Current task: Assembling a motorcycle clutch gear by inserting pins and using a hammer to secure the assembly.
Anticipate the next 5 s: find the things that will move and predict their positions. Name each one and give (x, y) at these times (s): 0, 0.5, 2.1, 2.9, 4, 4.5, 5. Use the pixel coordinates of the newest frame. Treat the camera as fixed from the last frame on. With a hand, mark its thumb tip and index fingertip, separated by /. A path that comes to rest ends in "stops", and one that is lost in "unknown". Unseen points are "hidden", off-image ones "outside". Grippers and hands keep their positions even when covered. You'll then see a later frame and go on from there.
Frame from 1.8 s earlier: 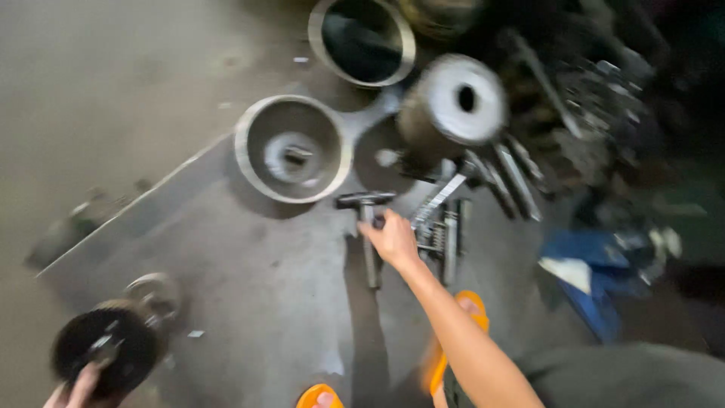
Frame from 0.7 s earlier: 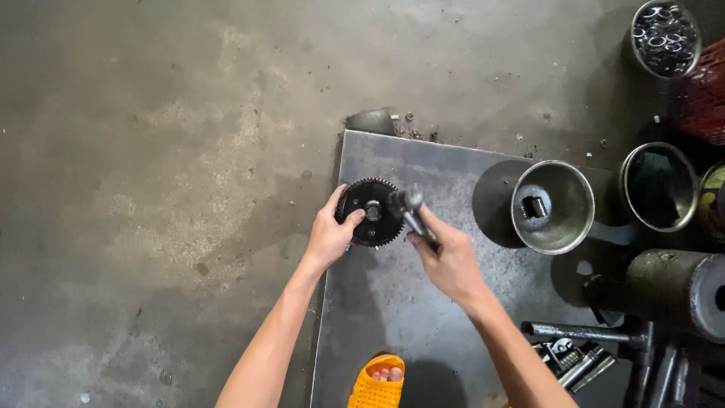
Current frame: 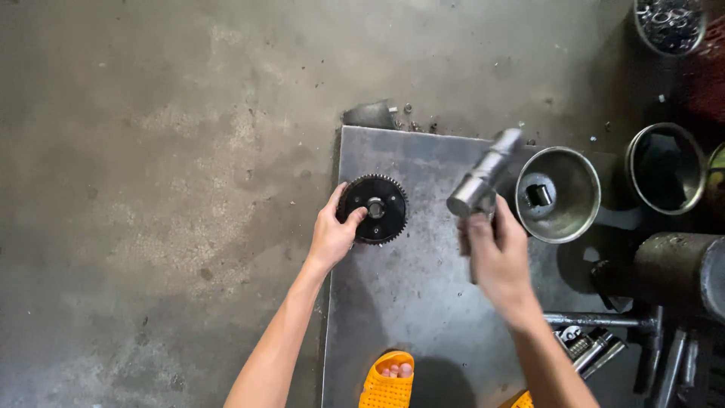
steel hammer: (480, 195) (430, 209) (411, 222) (518, 233) (424, 221) (429, 223) (412, 226)
right hand: (471, 215)/(465, 195) (436, 231)/(433, 210) (422, 238)/(420, 204) (492, 260)/(485, 244) (427, 234)/(425, 204) (436, 238)/(433, 207) (424, 243)/(420, 207)

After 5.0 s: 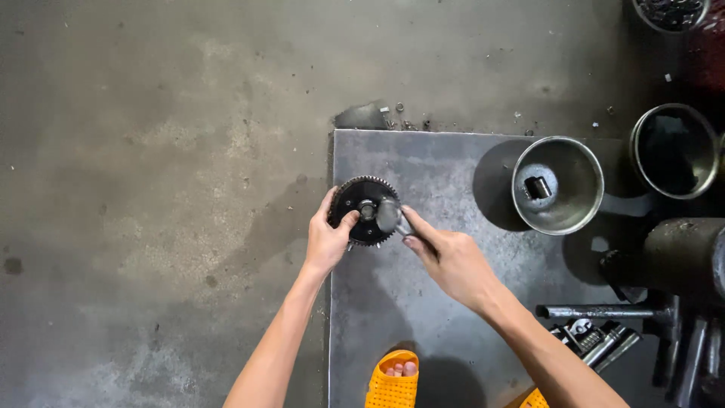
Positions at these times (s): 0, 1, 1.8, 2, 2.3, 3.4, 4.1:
black toothed clutch gear: (366, 211) (360, 209) (358, 203) (358, 205) (354, 205) (309, 257) (325, 259)
steel hammer: (400, 223) (411, 211) (453, 231) stops
small metal pin: (378, 246) (378, 246) (378, 246) (378, 246) (372, 252) (345, 278) (335, 286)
left hand: (357, 210)/(338, 185) (353, 209)/(333, 184) (350, 211)/(328, 182) (350, 213)/(327, 183) (341, 215)/(323, 187) (252, 255)/(296, 218) (277, 256)/(315, 218)
right hand: (412, 239)/(405, 204) (419, 227)/(417, 205) (371, 213)/(378, 199) (368, 215)/(374, 202) (367, 220)/(383, 191) (353, 289)/(355, 282) (344, 299)/(340, 291)

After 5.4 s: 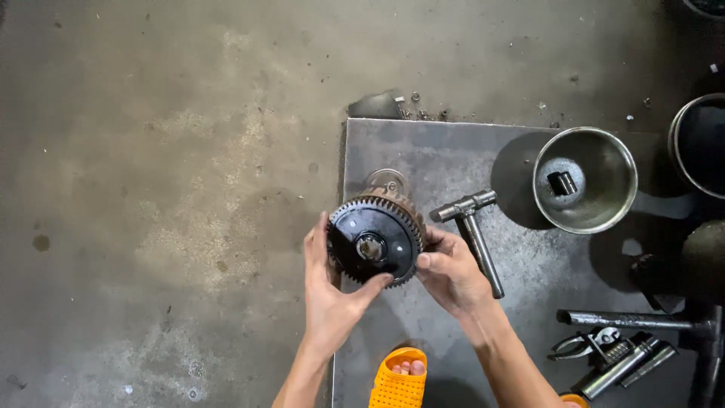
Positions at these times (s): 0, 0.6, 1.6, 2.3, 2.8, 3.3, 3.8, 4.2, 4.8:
black toothed clutch gear: (374, 240) (382, 254) hidden (337, 228) (377, 254) (379, 255) (377, 256) (374, 259) (370, 245)
metal pliers: (589, 343) (589, 343) (601, 333) (537, 298) (377, 252) (399, 259) (394, 260) (490, 264) (503, 318)
left hand: (392, 282)/(328, 217) (395, 276)/(346, 224) unknown
right hand: (419, 264)/(403, 235) (417, 277)/(402, 248) (577, 333)/(604, 343) (528, 307)/(532, 296) (386, 268)/(389, 247) (392, 273)/(397, 251) (387, 275)/(390, 251) (456, 272)/(477, 260) (413, 289)/(424, 237)

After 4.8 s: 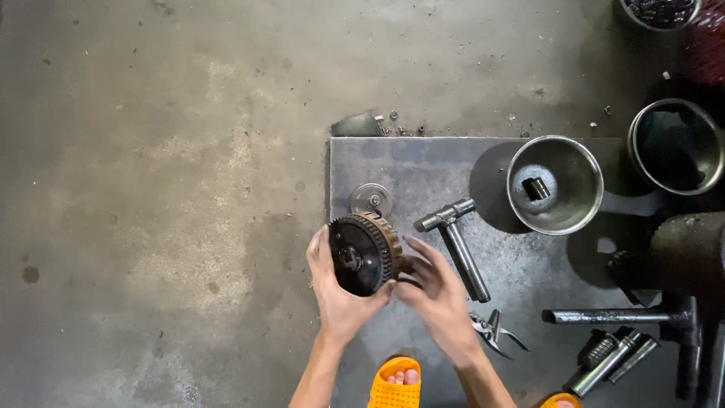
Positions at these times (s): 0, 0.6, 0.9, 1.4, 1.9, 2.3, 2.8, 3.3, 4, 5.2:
black toothed clutch gear: (361, 254) (355, 275) (362, 218) (359, 216) (360, 214) (364, 213) (360, 210) (361, 213) stops
steel hammer: (457, 241) (457, 241) (457, 241) (457, 241) (457, 241) (457, 241) (457, 241) (454, 232) (390, 218) (417, 216)
left hand: (393, 285)/(326, 230) (328, 262)/(338, 254) (344, 210)/(342, 206) (343, 204)/(338, 199) (346, 202)/(340, 198) (350, 202)/(339, 197) (348, 199)/(338, 197) (368, 211)/(346, 205) (358, 214)/(337, 200) (361, 214)/(339, 199)
right hand: (404, 293)/(411, 243) (380, 271)/(385, 235) (382, 205)/(386, 191) (380, 205)/(383, 193) (380, 201)/(384, 193) (386, 203)/(389, 195) (381, 199)/(386, 194) (445, 247)/(465, 236) (403, 238)/(400, 205) (426, 246)/(424, 208)

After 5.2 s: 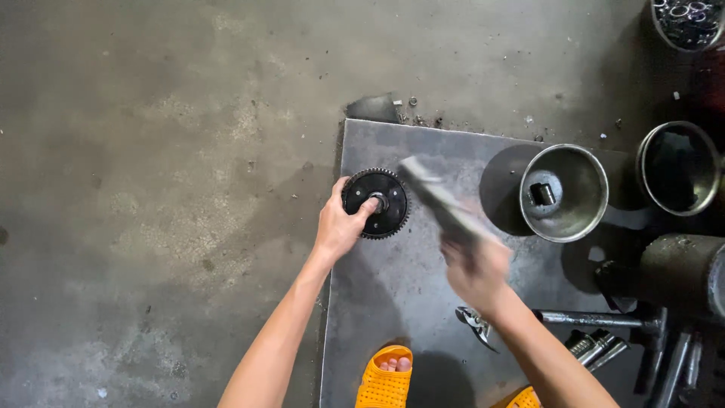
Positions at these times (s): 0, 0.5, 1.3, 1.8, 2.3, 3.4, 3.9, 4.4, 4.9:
steel hammer: (451, 215) (431, 217) (502, 229) (543, 224) (531, 239) (435, 213) (420, 227) (424, 216) (431, 218)
right hand: (453, 246)/(458, 207) (450, 241)/(449, 233) (504, 265)/(512, 204) (523, 262)/(525, 203) (513, 273)/(484, 265) (440, 231)/(443, 231) (430, 246)/(425, 212) (431, 239)/(428, 204) (433, 241)/(432, 207)

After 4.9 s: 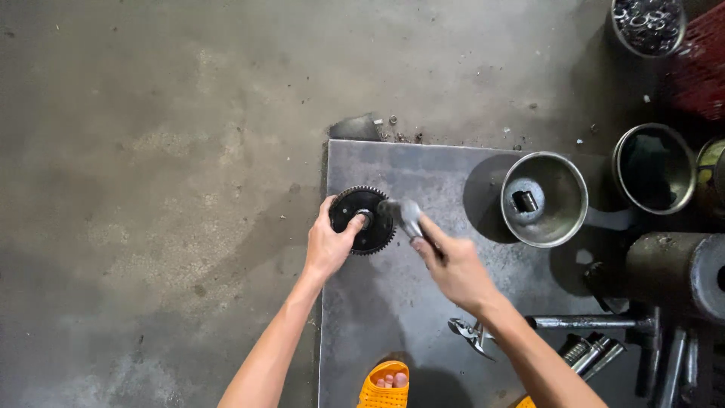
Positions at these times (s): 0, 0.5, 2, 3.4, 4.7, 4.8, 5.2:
steel hammer: (412, 224) (398, 225) (419, 225) (399, 227) (501, 232) (415, 224) (441, 233)
left hand: (357, 221)/(339, 197) (360, 217)/(339, 192) (364, 211)/(337, 194) stops
right hand: (418, 247)/(415, 214) (412, 247)/(407, 207) (426, 244)/(422, 210) (412, 245)/(403, 212) (487, 251)/(474, 235) (433, 244)/(436, 241) (448, 256)/(450, 221)

